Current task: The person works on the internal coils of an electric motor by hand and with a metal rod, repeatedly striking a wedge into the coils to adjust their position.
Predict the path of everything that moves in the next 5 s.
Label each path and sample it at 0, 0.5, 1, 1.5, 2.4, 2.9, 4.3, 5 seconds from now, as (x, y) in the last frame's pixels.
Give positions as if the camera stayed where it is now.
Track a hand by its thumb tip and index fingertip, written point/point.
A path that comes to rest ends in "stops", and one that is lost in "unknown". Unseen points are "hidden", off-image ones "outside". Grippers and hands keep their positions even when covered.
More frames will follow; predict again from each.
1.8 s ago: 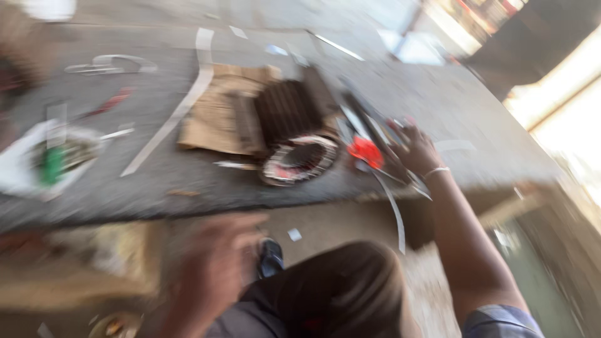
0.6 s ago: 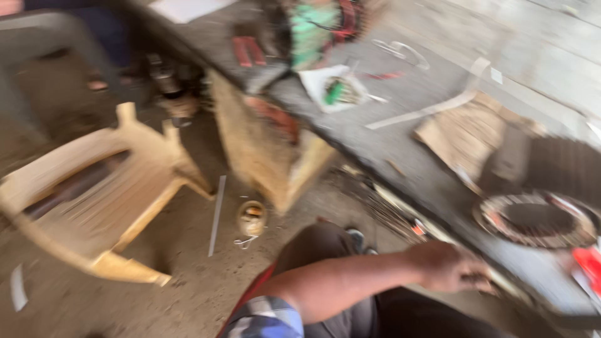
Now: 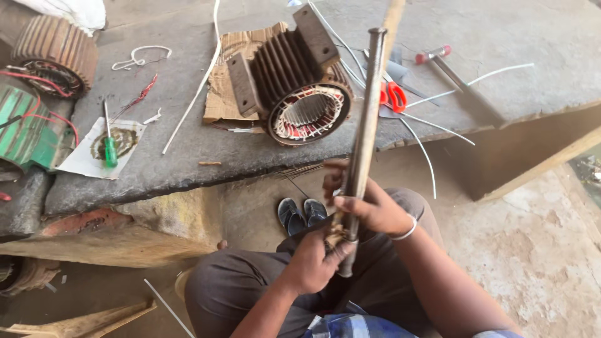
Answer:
dark finned motor stator with mounting feet: (293, 83) (293, 83) (309, 66) (314, 61) (314, 70) stops
steel rod with flared head: (362, 150) (422, 131) (385, 81) (388, 94) (412, 134) (414, 184) (449, 121) (412, 135)
black and yellow hacksaw blade: (374, 103) (414, 116) (376, 81) (379, 91) (406, 126) (416, 150) (316, 194) (351, 183)
left hand: (352, 243)/(350, 242) (368, 214)/(345, 187) (306, 120)/(291, 106) (302, 109)/(289, 91) (332, 211)/(315, 173) (336, 257)/(325, 205) (317, 214)/(324, 221) (349, 189)/(364, 197)
right hand: (342, 201)/(328, 168) (395, 153)/(380, 138) (367, 90)/(367, 99) (369, 95)/(372, 102) (406, 136)/(390, 129) (381, 204)/(371, 180) (426, 171)/(417, 170) (429, 149)/(443, 149)

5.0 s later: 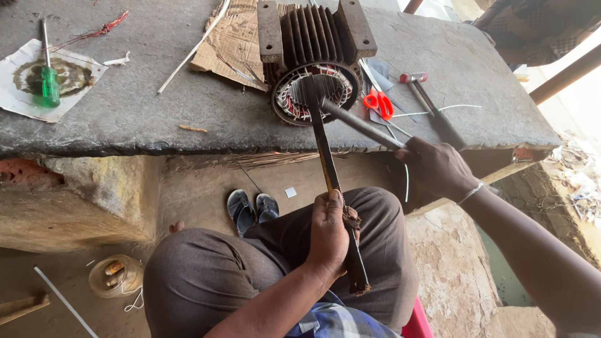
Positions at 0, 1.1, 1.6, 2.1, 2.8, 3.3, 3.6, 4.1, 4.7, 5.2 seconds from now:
steel rod with flared head: (385, 140) (393, 124) (383, 145) (386, 138) (385, 146) (382, 154) (390, 151) (392, 149) (398, 138) (374, 157)
left hand: (333, 191)/(345, 199) (330, 190)/(342, 198) (325, 193)/(338, 206) (326, 175)/(338, 187) (325, 184)/(336, 194) (336, 193)/(342, 201) (334, 193)/(340, 202) (334, 194)/(341, 203) (329, 189)/(340, 201) (326, 192)/(337, 206)
right hand: (400, 153)/(409, 155) (403, 143)/(412, 152) (397, 154)/(403, 152) (398, 151)/(404, 160) (396, 160)/(399, 168) (393, 165)/(401, 173) (398, 161)/(406, 170) (402, 158)/(408, 170) (401, 154)/(401, 161) (390, 170)/(394, 168)

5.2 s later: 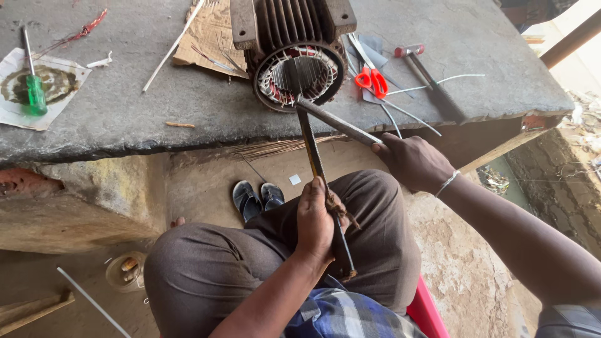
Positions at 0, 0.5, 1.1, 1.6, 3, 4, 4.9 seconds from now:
steel rod with flared head: (365, 139) (375, 125) (364, 140) (373, 134) (386, 128) (358, 145) (364, 134)
left hand: (315, 179)/(328, 192) (308, 185)/(322, 203) (308, 167)/(323, 183) (318, 182)/(326, 191) (313, 181)/(325, 194) (303, 187)/(316, 200) (305, 180)/(317, 189)
right hand: (383, 151)/(387, 149) (386, 137)/(392, 144) (378, 142)/(381, 150) (381, 143)/(388, 151) (387, 142)/(387, 144) (371, 149)/(375, 153) (372, 146)/(380, 152)

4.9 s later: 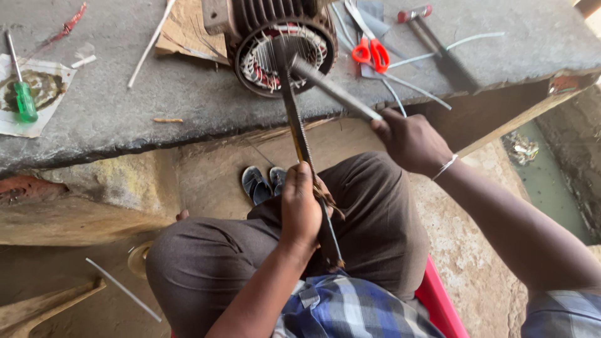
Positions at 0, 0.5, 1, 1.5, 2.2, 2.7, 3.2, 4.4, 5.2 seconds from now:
steel rod with flared head: (364, 111) (368, 117) (375, 103) (370, 101) (367, 107) (351, 124) (359, 114) (360, 104) (352, 102)
black and yellow hacksaw blade: (302, 152) (300, 157) (298, 159) (292, 160) (290, 164) (297, 155) (295, 158) (288, 163) (286, 173)
left hand: (301, 165)/(315, 174) (302, 174)/(315, 184) (296, 172)/(311, 182) (289, 170)/(303, 183) (286, 188)/(300, 201) (289, 166)/(302, 179) (299, 183)/(308, 190) (285, 184)/(297, 189) (288, 205)/(301, 205)
right hand: (373, 123)/(384, 130) (374, 124)/(387, 131) (378, 118)/(384, 122) (366, 117)/(371, 123) (368, 123)/(374, 122) (360, 127)/(363, 128) (362, 123)/(372, 127) (357, 119)/(361, 121) (351, 118)/(355, 120)

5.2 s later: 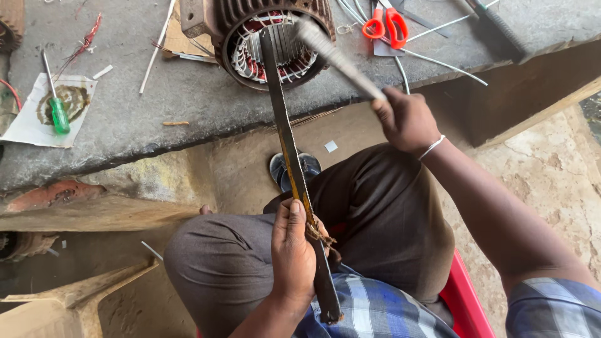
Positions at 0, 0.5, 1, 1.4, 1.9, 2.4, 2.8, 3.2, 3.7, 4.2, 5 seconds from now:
steel rod with flared head: (370, 89) (348, 111) (485, 100) (385, 147) (339, 176) (342, 166) (339, 166) (337, 162) (331, 184) (334, 180) (348, 167)
black and yellow hacksaw blade: (294, 172) (290, 176) (291, 170) (291, 155) (291, 155) (300, 173) (294, 172) (292, 178) (290, 173) (290, 177) (286, 174)
left hand: (296, 205)/(310, 205) (286, 213)/(300, 219) (289, 196)/(302, 198) (286, 177)/(298, 186) (287, 179)/(299, 185) (302, 202)/(308, 202) (296, 201)/(305, 202) (290, 202)/(301, 203) (285, 202)/(299, 201) (287, 205)/(300, 205) (283, 199)/(293, 207)
right hand: (368, 107)/(375, 109) (359, 116)/(367, 113) (472, 155)/(445, 127) (395, 201)/(375, 181) (348, 206)/(338, 173) (355, 203)/(341, 202) (350, 202)/(335, 189) (344, 207)/(345, 166) (343, 210)/(346, 170) (339, 211)/(342, 171) (348, 209)/(355, 168)

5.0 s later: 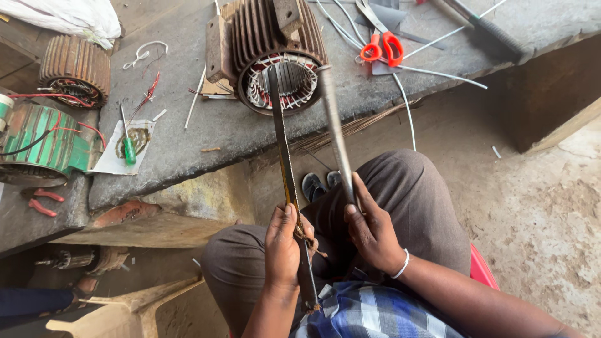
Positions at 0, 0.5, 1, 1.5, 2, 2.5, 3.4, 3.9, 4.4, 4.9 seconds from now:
steel rod with flared head: (345, 174) (343, 170) (329, 184) (332, 182) (339, 173) (338, 177) (331, 186) (338, 177) (332, 185) (328, 185)
black and yellow hacksaw blade: (289, 184) (287, 171) (293, 166) (293, 172) (293, 191) (290, 188) (292, 191) (289, 197) (288, 198) (287, 172)
left hand: (288, 206)/(298, 212) (284, 188)/(294, 193) (290, 179)/(300, 181) (289, 185)/(301, 187) (294, 215)/(305, 224) (294, 207)/(302, 217) (293, 211)/(304, 220) (286, 218)/(296, 222) (285, 218)/(296, 224) (285, 188)/(294, 196)
right hand: (348, 211)/(352, 175) (342, 209)/(344, 174) (340, 210)/(337, 176) (340, 212)/(337, 178) (344, 203)/(344, 170) (344, 202)/(343, 172) (338, 207)/(334, 176) (343, 205)/(341, 174) (337, 207)/(335, 177) (334, 209)/(332, 177)

